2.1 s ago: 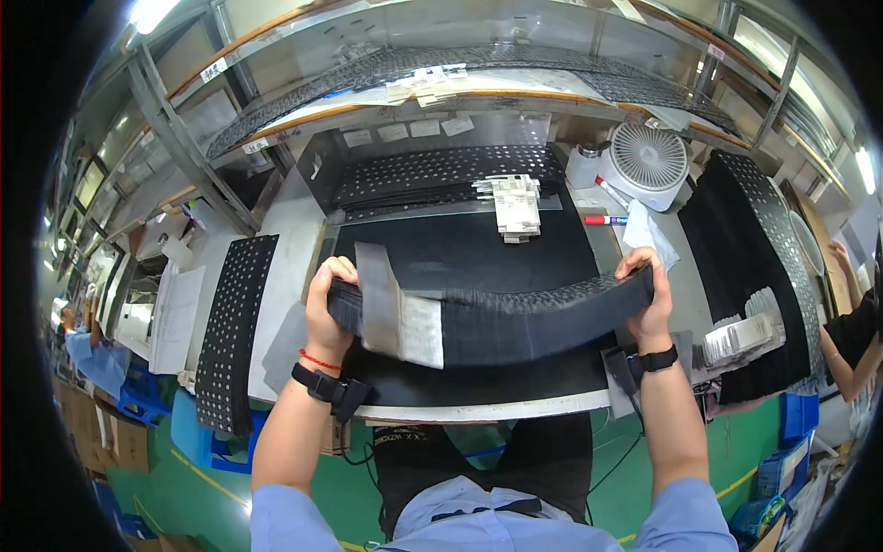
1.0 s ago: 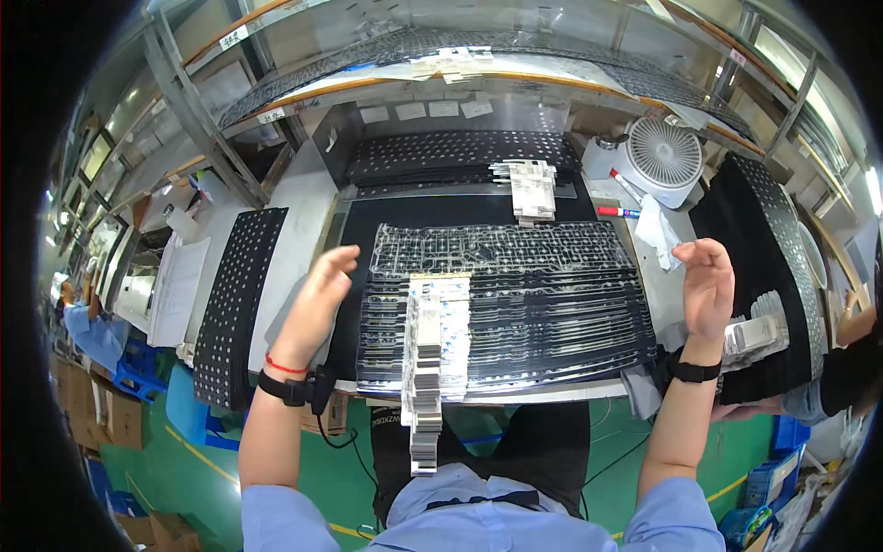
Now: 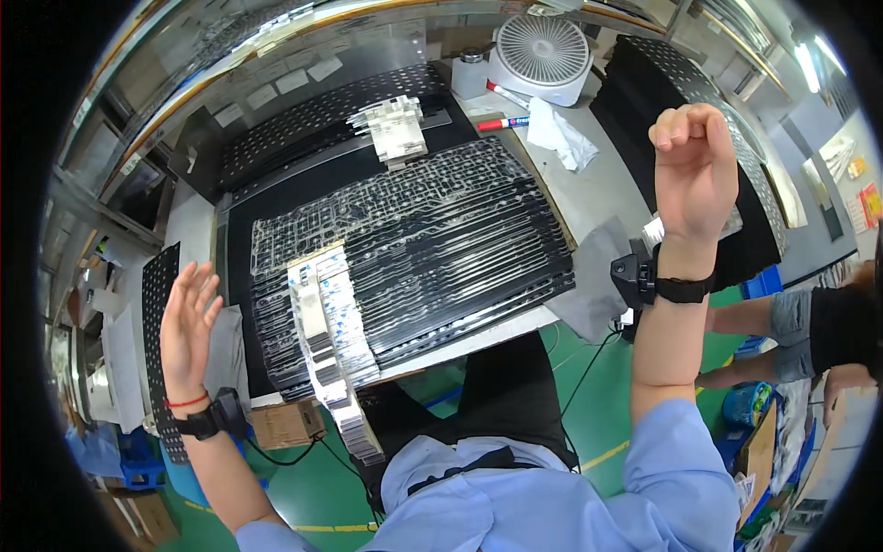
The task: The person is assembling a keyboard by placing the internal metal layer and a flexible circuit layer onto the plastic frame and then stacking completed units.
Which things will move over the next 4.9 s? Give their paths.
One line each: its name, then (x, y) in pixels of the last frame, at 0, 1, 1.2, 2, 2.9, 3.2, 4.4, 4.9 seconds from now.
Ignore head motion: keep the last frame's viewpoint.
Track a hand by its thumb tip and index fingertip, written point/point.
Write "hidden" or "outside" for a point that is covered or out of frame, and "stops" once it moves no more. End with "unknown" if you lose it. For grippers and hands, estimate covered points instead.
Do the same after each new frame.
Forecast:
small bunch of keyboard membrane sheets: (390, 204) (377, 218) (371, 212) (356, 223) (361, 221) (356, 220) (370, 214) (367, 227)
left hand: (176, 290)/(194, 261) (253, 221)/(258, 200) (250, 216)/(253, 191) (223, 211)/(223, 189) (216, 212)/(217, 191) (207, 205)/(215, 182) (248, 210)/(255, 189) (253, 203)/(268, 180)
right hand: (717, 122)/(688, 112) (422, 147)/(420, 144) (402, 152)/(398, 145) (414, 183)/(420, 159) (448, 168)/(452, 154) (442, 164)/(447, 153) (453, 149)/(415, 128) (405, 179)/(405, 160)

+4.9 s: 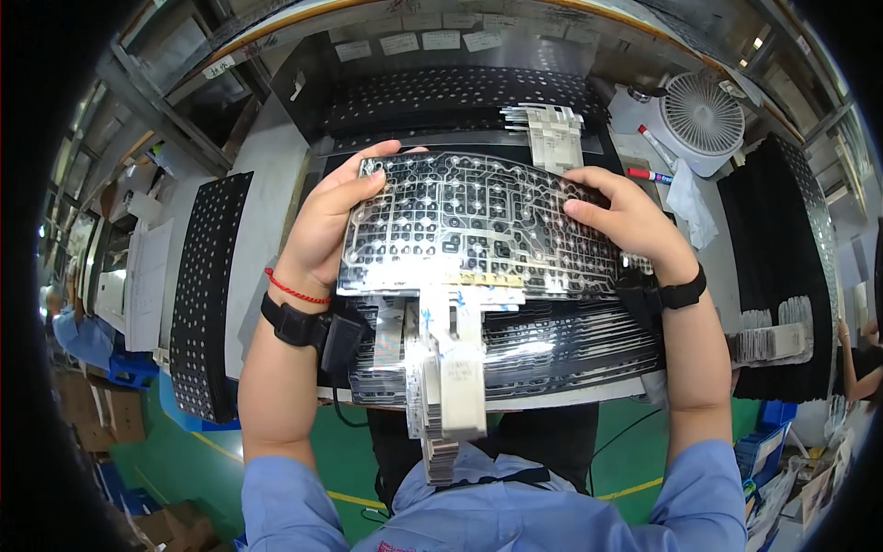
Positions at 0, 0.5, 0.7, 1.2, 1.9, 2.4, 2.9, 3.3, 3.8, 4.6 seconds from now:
small bunch of keyboard membrane sheets: (483, 229) (490, 229) (496, 225) (500, 224) (499, 217) (499, 217) (501, 216) (507, 210) stops
right hand: (566, 209)/(563, 183) (565, 231)/(568, 196) (571, 227)/(570, 193) (574, 226)/(571, 195) (574, 210)/(576, 188) (566, 216)/(571, 186) (570, 218)/(579, 199) (575, 217)/(584, 196) (579, 215)/(591, 197) (580, 214)/(584, 189)

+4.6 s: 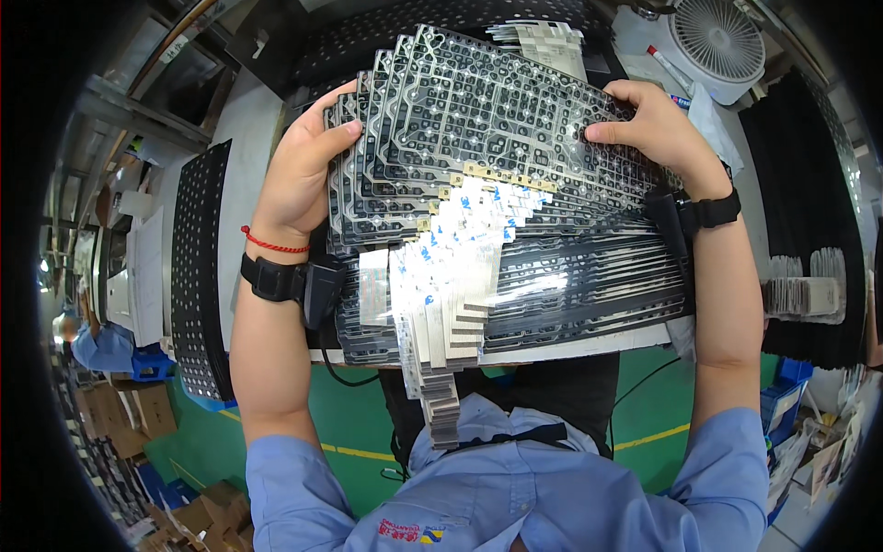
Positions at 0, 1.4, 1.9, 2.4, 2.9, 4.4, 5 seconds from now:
small bunch of keyboard membrane sheets: (502, 130) (508, 129) (509, 126) (502, 128) (504, 133) (502, 119) (506, 112)
left hand: (359, 118)/(373, 85) (361, 127)/(378, 95) (373, 122)/(388, 97) (353, 105)/(369, 95) (240, 137)/(263, 145) (359, 104)/(381, 85) (350, 103)/(371, 90)

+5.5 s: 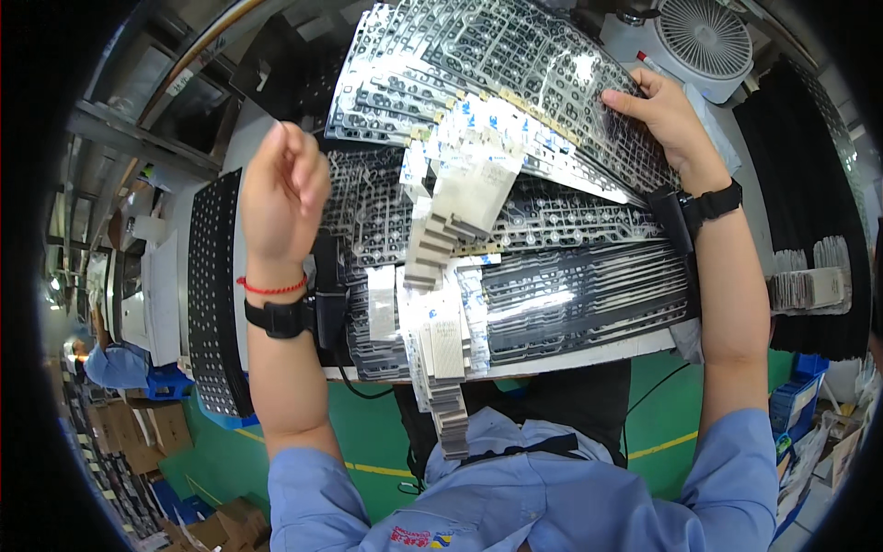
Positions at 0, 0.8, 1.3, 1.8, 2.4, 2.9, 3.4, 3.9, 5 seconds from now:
left hand: (278, 130)/(296, 163) (378, 181)/(382, 205) (390, 201)/(412, 210) (403, 243)/(410, 248) (407, 250)/(412, 251) (408, 248)/(418, 251) stops

